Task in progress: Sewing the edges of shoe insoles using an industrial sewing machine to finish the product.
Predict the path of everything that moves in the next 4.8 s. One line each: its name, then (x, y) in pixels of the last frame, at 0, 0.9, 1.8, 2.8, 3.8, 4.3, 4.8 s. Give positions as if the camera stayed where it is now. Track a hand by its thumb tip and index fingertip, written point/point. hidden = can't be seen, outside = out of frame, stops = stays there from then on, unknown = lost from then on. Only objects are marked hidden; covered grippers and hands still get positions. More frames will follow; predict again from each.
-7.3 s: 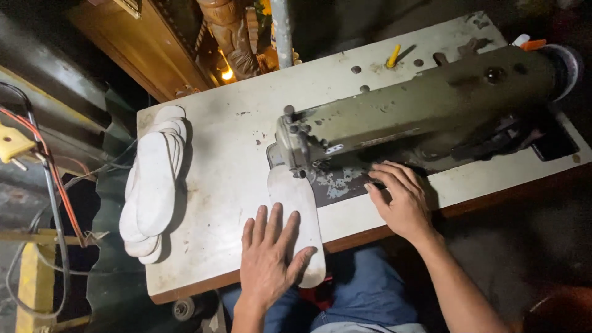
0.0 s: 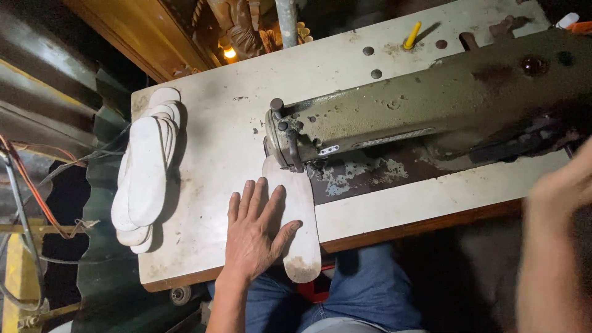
white insole with a brown-stained heel: (292, 217) (293, 211) (291, 201) (290, 194) (297, 184) (299, 190) (295, 184)
left hand: (298, 226)/(282, 187) (297, 226)/(278, 190) (296, 227)/(278, 193) (296, 228)/(278, 192) (293, 217)/(280, 186) (285, 209)/(282, 176) (272, 185)/(273, 169)
right hand: (581, 163)/(571, 150) (314, 274)/(315, 215) (309, 267)/(313, 215) (308, 255)/(310, 200) (316, 231)/(326, 182) (317, 228)/(326, 185) (311, 226)/(319, 185)

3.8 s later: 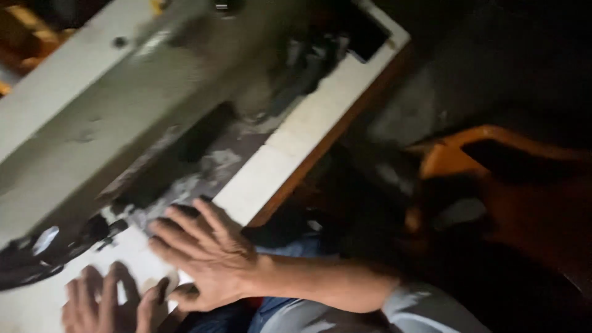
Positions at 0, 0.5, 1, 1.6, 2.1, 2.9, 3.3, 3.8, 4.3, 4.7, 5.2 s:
white insole with a brown-stained heel: (125, 259) (130, 264) (132, 254) (101, 256) (84, 249) (76, 244) (61, 249) (57, 261) (82, 305) (144, 287) (152, 283)
left hand: (155, 286)/(119, 266) (136, 291)/(106, 260) (118, 266)/(109, 246) (101, 265)/(86, 249) (113, 261)/(88, 239) (117, 258)/(82, 230) (115, 259)/(82, 239) (110, 265)/(77, 253) (149, 298)/(106, 285) (204, 306)/(168, 294) (224, 324)/(175, 300)
right hand: (169, 299)/(149, 240) (171, 293)/(153, 240) (163, 295)/(141, 249) (153, 287)/(130, 250) (150, 282)/(133, 245) (150, 263)/(133, 235) (151, 254)/(148, 230) (147, 252)/(142, 230) (143, 255)/(140, 227) (148, 250)/(139, 228) (149, 248)/(139, 233)

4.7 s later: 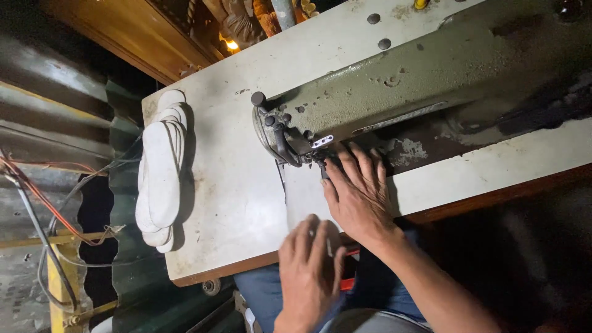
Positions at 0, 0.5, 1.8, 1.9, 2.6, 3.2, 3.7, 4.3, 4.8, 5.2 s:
white insole with a brown-stained heel: (311, 205) (316, 206) (311, 190) (310, 187) (307, 180) (306, 172) (304, 155) (297, 139) (292, 135) (285, 133)
left hand: (346, 249)/(325, 222) (349, 274)/(325, 230) (329, 241)/(309, 208) (329, 241)/(309, 207) (318, 224)/(298, 193) (316, 217)/(290, 183) (288, 192)/(280, 168) (286, 148)/(283, 127) (280, 147)/(279, 123) (276, 147)/(274, 126)
right hand: (325, 181)/(327, 161) (327, 180)/(325, 164) (332, 179)/(326, 165) (331, 179)/(326, 165) (332, 180)/(327, 163) (333, 181)/(327, 162) (330, 179)/(327, 162) (318, 193)/(327, 162) (316, 190)/(328, 163) (318, 185)/(327, 161)

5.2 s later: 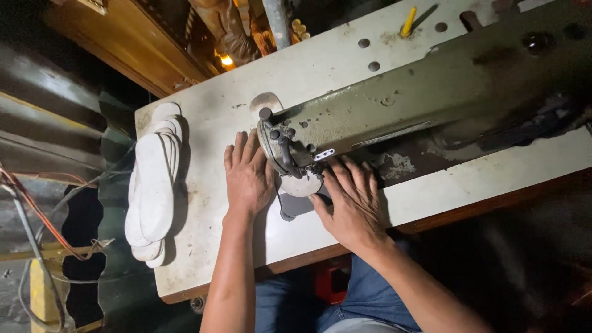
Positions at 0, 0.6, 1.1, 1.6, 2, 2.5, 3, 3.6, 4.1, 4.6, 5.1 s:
white insole with a brown-stained heel: (282, 146) (267, 164) (282, 212) (311, 219) (311, 216) (310, 209) (308, 200) (305, 190) (303, 183) (300, 173) (296, 160)
left hand: (273, 160)/(270, 139) (266, 178)/(255, 162) (300, 254)/(284, 231) (345, 292)/(336, 258) (330, 278)/(319, 250) (323, 269)/(316, 243) (315, 260)/(312, 236) (313, 248)/(306, 226) (308, 237)/(301, 216) (307, 227)/(300, 208) (308, 218)/(299, 199)
right hand: (315, 197)/(323, 174) (319, 197)/(324, 170) (322, 195)/(323, 172) stops

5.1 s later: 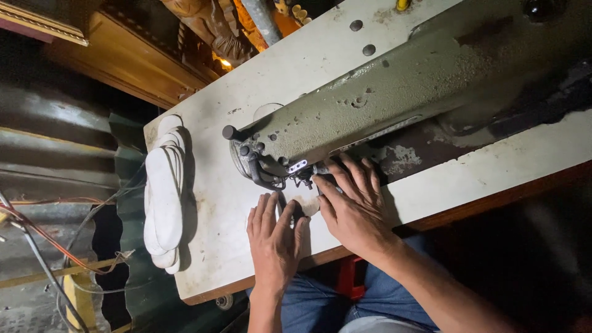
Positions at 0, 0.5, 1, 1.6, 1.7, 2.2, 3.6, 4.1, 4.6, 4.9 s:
white insole with a brown-stained heel: (286, 164) (281, 152) (273, 149) (256, 179) (254, 191) (291, 229) (310, 212) (307, 205) (302, 198) (300, 195)
left hand: (304, 222)/(294, 203) (259, 178)/(258, 154) (267, 164)/(257, 137) (256, 192)/(243, 179) (257, 209)/(247, 199) (330, 291)/(311, 263) (334, 267)/(319, 242) (325, 255)/(313, 233) (315, 245)/(305, 225) (318, 242)/(300, 217)

